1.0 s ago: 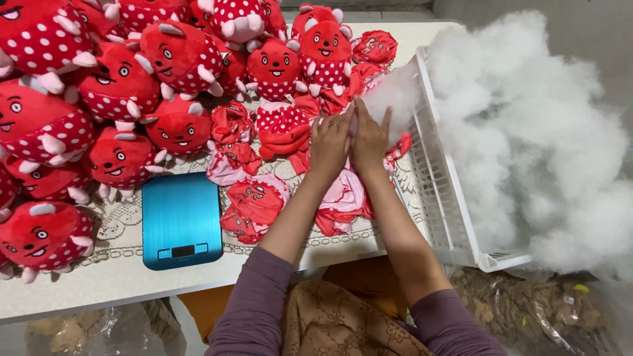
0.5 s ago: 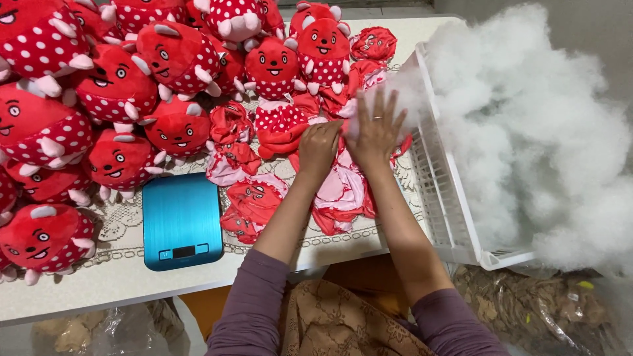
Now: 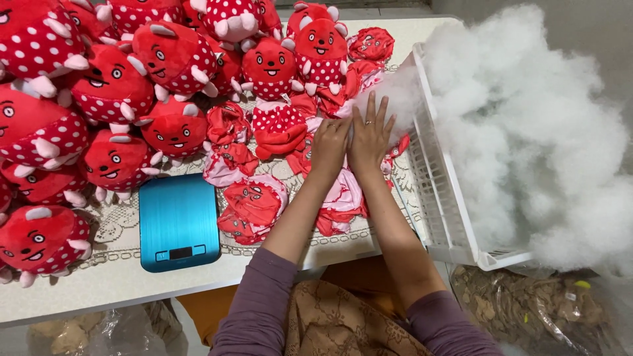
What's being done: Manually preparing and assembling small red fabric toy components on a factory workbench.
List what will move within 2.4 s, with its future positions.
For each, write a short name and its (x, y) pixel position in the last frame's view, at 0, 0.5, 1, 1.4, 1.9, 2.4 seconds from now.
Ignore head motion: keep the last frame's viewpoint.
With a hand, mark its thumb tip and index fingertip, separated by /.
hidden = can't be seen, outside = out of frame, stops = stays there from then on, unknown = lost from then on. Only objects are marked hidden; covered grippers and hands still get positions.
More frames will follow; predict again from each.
left hand: (348, 131)/(352, 117) (349, 133)/(360, 107) (333, 127)/(337, 122) (320, 132)/(314, 118) (281, 139)/(275, 116) (269, 138)/(261, 115)
right hand: (354, 126)/(355, 106) (356, 122)/(356, 110) (367, 116)/(369, 117) (318, 132)/(318, 113) (301, 131)/(298, 123) (300, 140)/(293, 137)

